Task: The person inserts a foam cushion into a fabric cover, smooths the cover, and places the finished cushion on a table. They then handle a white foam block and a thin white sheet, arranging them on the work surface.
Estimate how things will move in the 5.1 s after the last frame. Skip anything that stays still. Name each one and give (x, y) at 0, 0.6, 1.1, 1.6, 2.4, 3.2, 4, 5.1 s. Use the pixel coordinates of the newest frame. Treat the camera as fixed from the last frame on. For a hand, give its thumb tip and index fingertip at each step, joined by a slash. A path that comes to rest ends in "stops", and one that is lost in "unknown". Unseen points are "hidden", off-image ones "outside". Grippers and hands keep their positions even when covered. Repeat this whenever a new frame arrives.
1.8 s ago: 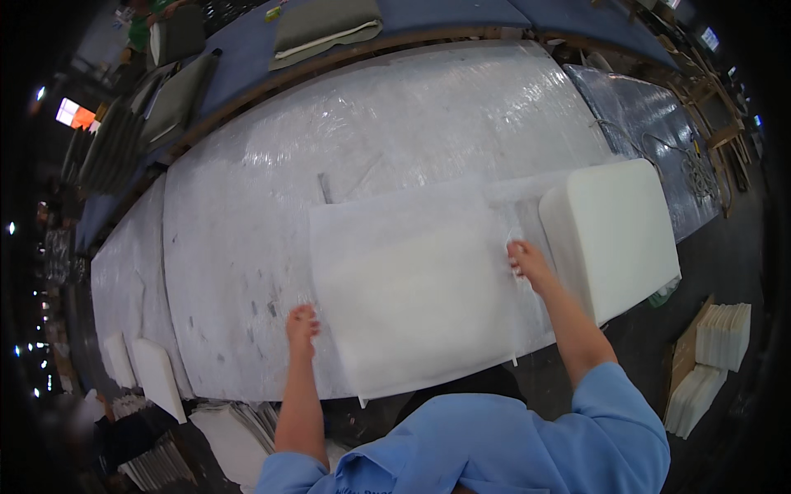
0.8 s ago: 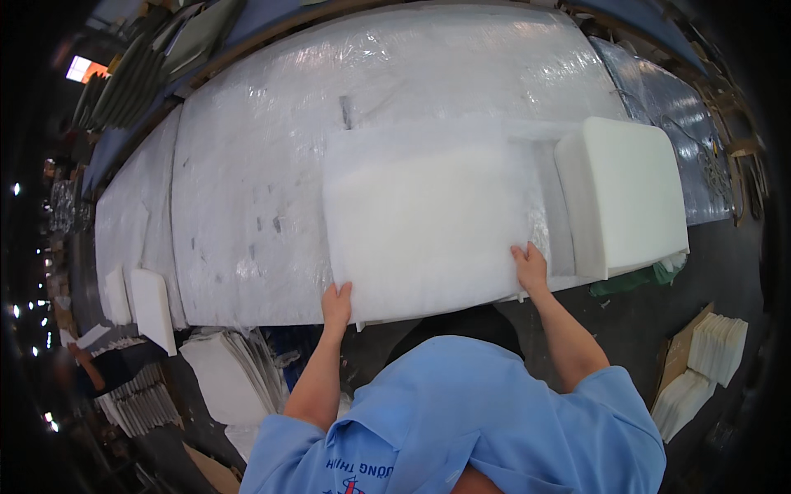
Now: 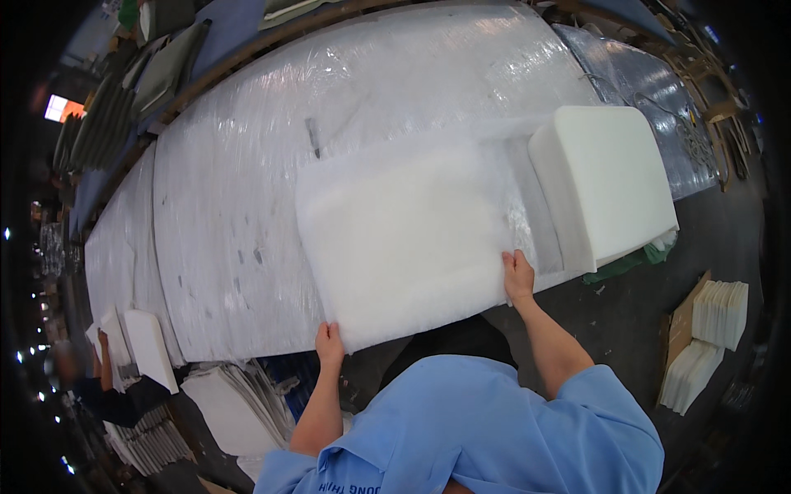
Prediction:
left hand: (333, 317)/(332, 328) (335, 318)/(337, 326) (325, 268)/(317, 279) (308, 273)/(314, 281) (330, 294)/(332, 309) (310, 292)/(322, 297) (326, 304)/(330, 312) (310, 265)/(315, 276)
right hand: (505, 250)/(511, 261) (508, 253)/(511, 259) (488, 225)/(502, 223) (500, 223)/(505, 233) (498, 235)/(502, 244) (500, 231)/(503, 242) (503, 253)/(508, 262) (502, 213)/(507, 227)

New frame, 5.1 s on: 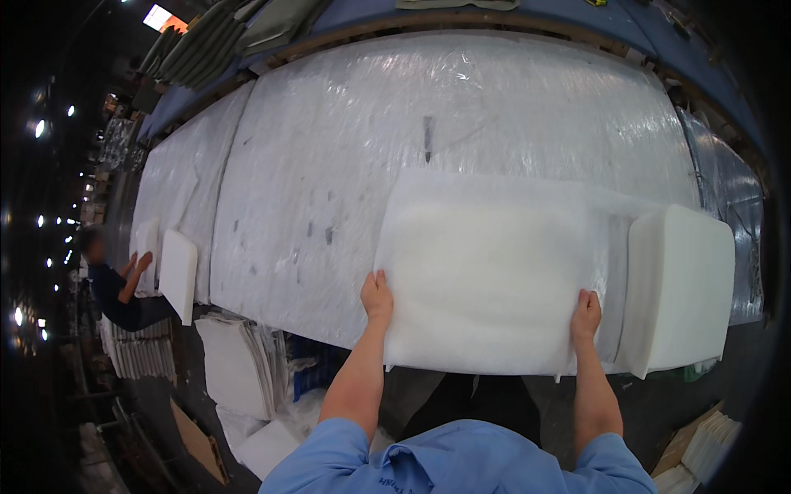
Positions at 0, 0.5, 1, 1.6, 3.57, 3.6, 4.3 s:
left hand: (382, 266)/(381, 279) (389, 269)/(393, 276) (383, 225)/(383, 236) (376, 226)/(380, 236) (371, 314)/(370, 311) (381, 321)/(377, 315) (384, 316)/(396, 317)
right hand: (585, 287)/(583, 302) (570, 288)/(570, 294) (582, 238)/(581, 248) (579, 235)/(579, 246) (582, 324)/(588, 317) (570, 331)/(580, 321) (564, 316)/(559, 327)

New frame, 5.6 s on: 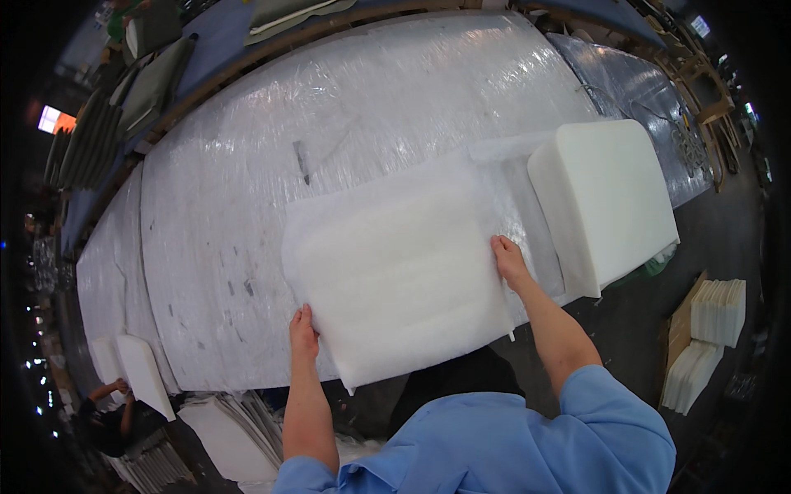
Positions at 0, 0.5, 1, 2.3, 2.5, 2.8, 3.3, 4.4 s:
left hand: (304, 301)/(314, 302) (306, 300)/(310, 303) (318, 315)/(323, 316) (294, 265)/(310, 271) (276, 272)/(281, 276) (297, 255)/(307, 263) (265, 266)/(282, 271) (336, 361)/(347, 367)
right hand: (492, 236)/(485, 244) (486, 238)/(487, 241) (483, 260)/(486, 256) (474, 210)/(470, 228) (489, 202)/(486, 209) (462, 196)/(461, 213) (485, 179)/(482, 197) (503, 278)/(498, 293)

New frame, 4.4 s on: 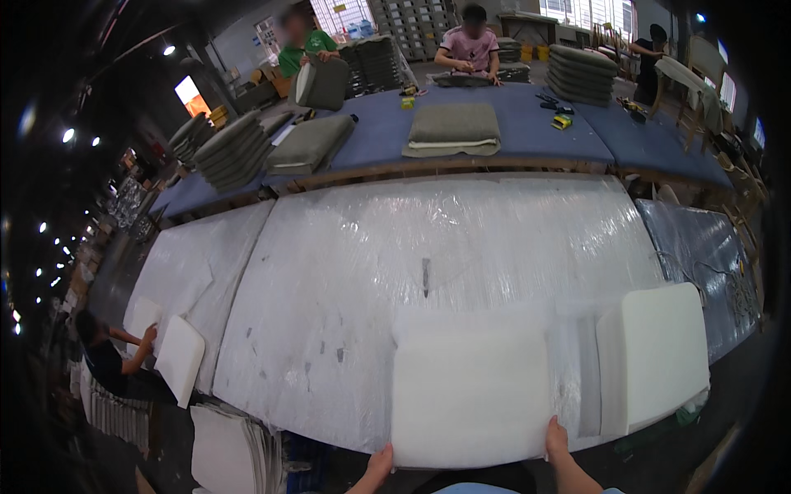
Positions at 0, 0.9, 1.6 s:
white foam cushion wrapped in thin batting: (470, 390) (470, 387) (456, 364)
left hand: (390, 440)/(392, 450) (399, 353)/(399, 366) (342, 324)/(360, 321)
right hand: (554, 415)/(546, 428) (542, 357)/(543, 363) (557, 362)/(551, 350)

